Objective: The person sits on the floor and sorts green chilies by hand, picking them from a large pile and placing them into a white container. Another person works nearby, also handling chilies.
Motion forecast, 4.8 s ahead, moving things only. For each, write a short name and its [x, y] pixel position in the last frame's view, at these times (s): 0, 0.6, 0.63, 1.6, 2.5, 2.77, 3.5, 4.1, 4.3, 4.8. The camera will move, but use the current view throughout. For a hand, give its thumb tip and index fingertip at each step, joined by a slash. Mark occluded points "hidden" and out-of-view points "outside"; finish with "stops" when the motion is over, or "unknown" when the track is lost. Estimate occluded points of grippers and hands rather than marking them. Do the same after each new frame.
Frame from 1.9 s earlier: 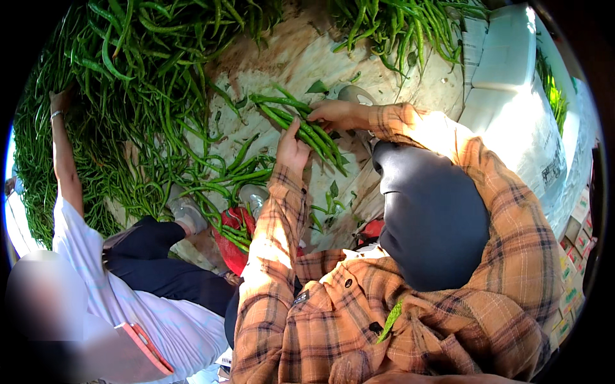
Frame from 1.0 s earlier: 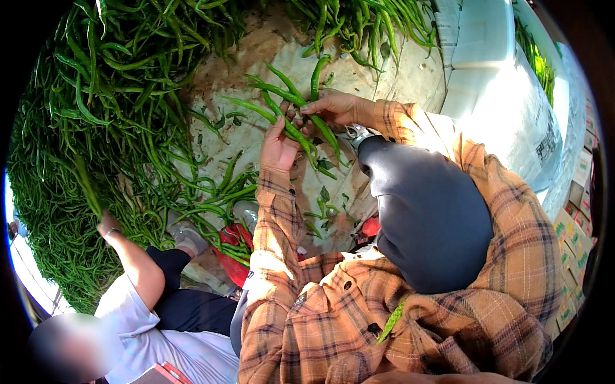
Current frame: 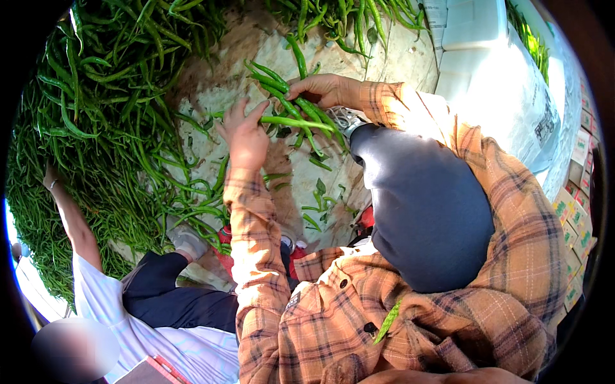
bunch of green chilies: [293, 108] [285, 116] [285, 116] [280, 129] [239, 135] [252, 133] [254, 133] [226, 157] [182, 175] [259, 127]
curved green chili: [301, 63] [294, 76] [294, 76] [286, 86] [288, 79] [286, 85] [278, 85] [246, 100] [242, 147] hidden
left hand: [260, 124]/[267, 102] [273, 108]/[259, 87] [276, 108]/[264, 87] [265, 111]/[272, 105] [223, 123]/[229, 121] [252, 121]/[255, 115] [253, 120]/[256, 115] [225, 143]/[228, 144] [166, 162]/[167, 154] [245, 111]/[250, 104]
right hand: [286, 99]/[279, 100] [279, 111]/[280, 112] [280, 109]/[281, 110] [280, 124]/[271, 122] [282, 65]/[277, 78] [279, 66]/[272, 80] [283, 94]/[273, 89] [267, 111]/[258, 102] [263, 136]/[254, 127] outside

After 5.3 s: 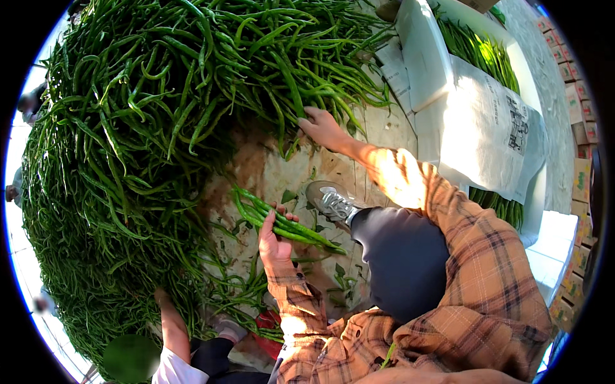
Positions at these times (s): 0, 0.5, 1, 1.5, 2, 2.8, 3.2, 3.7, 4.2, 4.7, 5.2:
bunch of green chilies: [279, 223] [283, 210] [294, 212] [290, 212] [295, 207] [295, 215] [295, 211] [299, 209] [286, 214] [287, 217] [263, 221]
long green chili: [293, 94] [302, 144] [264, 205] hidden hidden hidden hidden hidden hidden hidden hidden
long light green chili: hidden hidden hidden [337, 95] [270, 165] hidden hidden hidden hidden hidden hidden
long green chili: hidden hidden hidden hidden hidden [310, 74] [342, 100] [271, 173] [254, 185] [257, 183] [234, 187]
dark green chili: hidden hidden hidden hidden hidden hidden hidden hidden hidden [310, 94] [323, 147]
left hand: [271, 211]/[273, 204] [279, 200]/[278, 193] [292, 201]/[291, 199] [291, 209]/[287, 198] [294, 199]/[300, 190] [298, 208]/[297, 204] [299, 206]/[299, 198] [309, 208]/[307, 200] [291, 211]/[291, 205] [292, 213]/[291, 206] [273, 222]/[270, 210]
right hand: [300, 122]/[299, 120] [325, 172]/[316, 177] [319, 178]/[322, 175] [342, 123]/[336, 122] [303, 200]/[295, 194] [331, 88]/[335, 79] [351, 105]/[342, 110] [302, 194]/[305, 197] [310, 119]/[303, 113] [340, 114]/[337, 108] [364, 141]/[351, 133]

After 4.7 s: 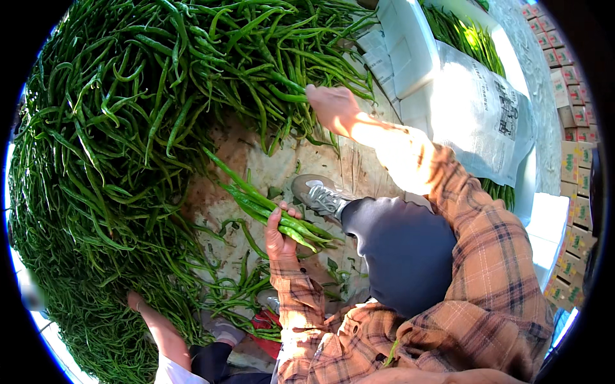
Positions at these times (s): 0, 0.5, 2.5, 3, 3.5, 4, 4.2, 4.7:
bunch of green chilies: [274, 215] [250, 221] [267, 222] [264, 218] [263, 221] [277, 215] [261, 227] [246, 232]
long green chili: [240, 182] [217, 189] hidden hidden hidden hidden hidden hidden
dark green chili: [291, 85] [307, 140] hidden hidden hidden hidden hidden hidden
wavy light green chili: hidden hidden hidden [256, 154] [256, 154] [247, 168] [243, 172] [236, 184]
left hand: [279, 211]/[278, 204] [260, 223]/[256, 210] [267, 228]/[267, 208] [265, 226]/[270, 207] [262, 224]/[265, 208] [286, 219]/[288, 205] [264, 231]/[264, 215] [247, 235]/[246, 219]
right hand: [323, 105]/[319, 99] [349, 131]/[336, 124] [278, 119]/[285, 113] [315, 170]/[317, 175] [336, 143]/[326, 138] [265, 197]/[261, 195] [255, 170]/[228, 168] [273, 170]/[265, 167]

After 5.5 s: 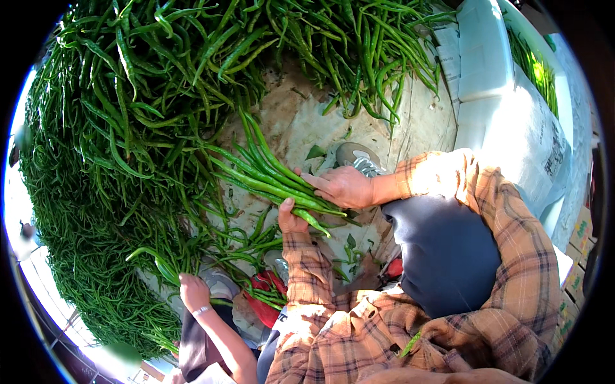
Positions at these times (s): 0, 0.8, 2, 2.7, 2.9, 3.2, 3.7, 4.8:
bunch of green chilies: [273, 182] [246, 196] [139, 312] [135, 293] [163, 308] [186, 318] [436, 274] [522, 248]
wavy light green chili: [277, 161] [268, 171] [255, 318] [265, 320] [265, 320] hidden hidden hidden
left hand: [290, 199]/[292, 171] [260, 207]/[255, 184] [203, 313]/[179, 292] [196, 370]/[189, 369] [193, 322]/[174, 301] [222, 329]/[196, 295] [403, 301]/[399, 292] [302, 303]/[301, 277]
right hand: [321, 198]/[303, 175] [343, 177]/[321, 168] [266, 256]/[259, 252] [278, 259]/[276, 251] [268, 212]/[267, 199] [313, 177]/[297, 163] [377, 339]/[360, 286] [519, 263]/[516, 246]

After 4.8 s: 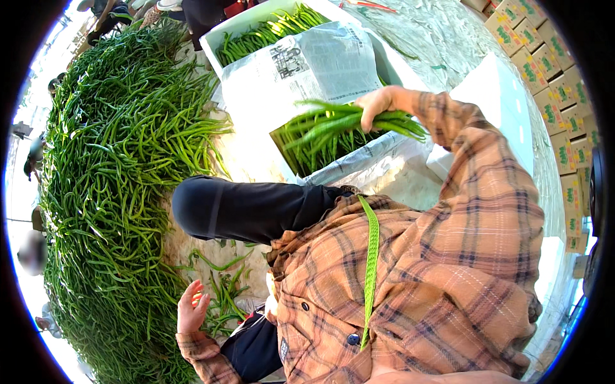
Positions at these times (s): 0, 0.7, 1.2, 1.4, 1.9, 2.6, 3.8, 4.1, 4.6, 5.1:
bunch of green chilies: [354, 120] [339, 42] [364, 53] [382, 67] [385, 75] hidden hidden hidden hidden hidden
newspaper sheet: [298, 75] [293, 14] [248, 30] [288, 75] stops
small bunch of green chilies: hidden hidden hidden hidden hidden hidden hidden [196, 159] [190, 160] [187, 169]
left hand: [208, 298]/[199, 282] [203, 301]/[196, 289] [204, 304]/[196, 294] [201, 307]/[194, 298] [204, 312]/[197, 303] [215, 305]/[205, 294] [227, 323]/[208, 308] [218, 321]/[203, 306] [227, 311]/[220, 296] [206, 257]/[207, 251]
right hand: [365, 130]/[353, 127] [347, 66]/[353, 46] [372, 69]/[380, 58] [373, 80]/[387, 67] [378, 88]/[386, 77] [387, 82]/[391, 74] [197, 161]/[196, 152] [201, 176]/[206, 170] [195, 172]/[199, 175] [189, 181]/[195, 183]

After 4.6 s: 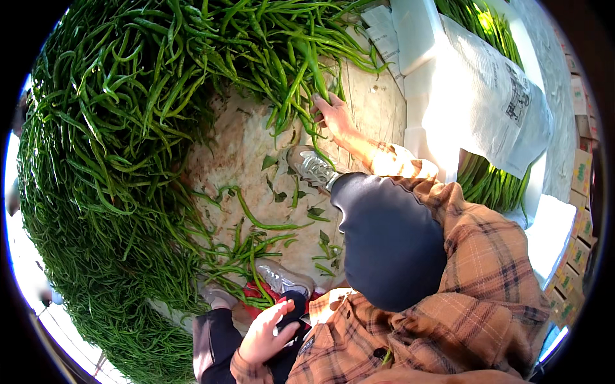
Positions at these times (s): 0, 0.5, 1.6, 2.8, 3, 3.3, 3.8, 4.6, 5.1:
small bunch of green chilies: [315, 75] [303, 84] [251, 177] [240, 191] [238, 192] [267, 188] [264, 185] [242, 203] [250, 200]
slender green chili: hidden hidden [302, 62] [226, 178] hidden hidden hidden hidden hidden
pale green chili: hidden hidden hidden [284, 74] [276, 87] [279, 206] hidden hidden hidden
long curved green chili: hidden hidden hidden hidden hidden hidden [285, 75] [229, 202] [231, 174]
thin green chili: hidden hidden hidden hidden hidden hidden hidden [300, 92] [308, 121]
left hand: [298, 324]/[291, 301] [289, 241]/[287, 226] [265, 180]/[271, 181] [255, 186]/[257, 188] [253, 189]/[258, 188] [264, 185]/[281, 172] [274, 187]/[272, 175] [203, 251]/[201, 251] [226, 216]/[229, 212]
right hand: [315, 96]/[314, 102] [296, 101]/[304, 109] [324, 75]/[328, 60] [286, 109]/[292, 111] [287, 132]/[287, 126] [272, 166]/[255, 158] [300, 101]/[301, 94] [287, 137]/[278, 132] [301, 140]/[300, 146]

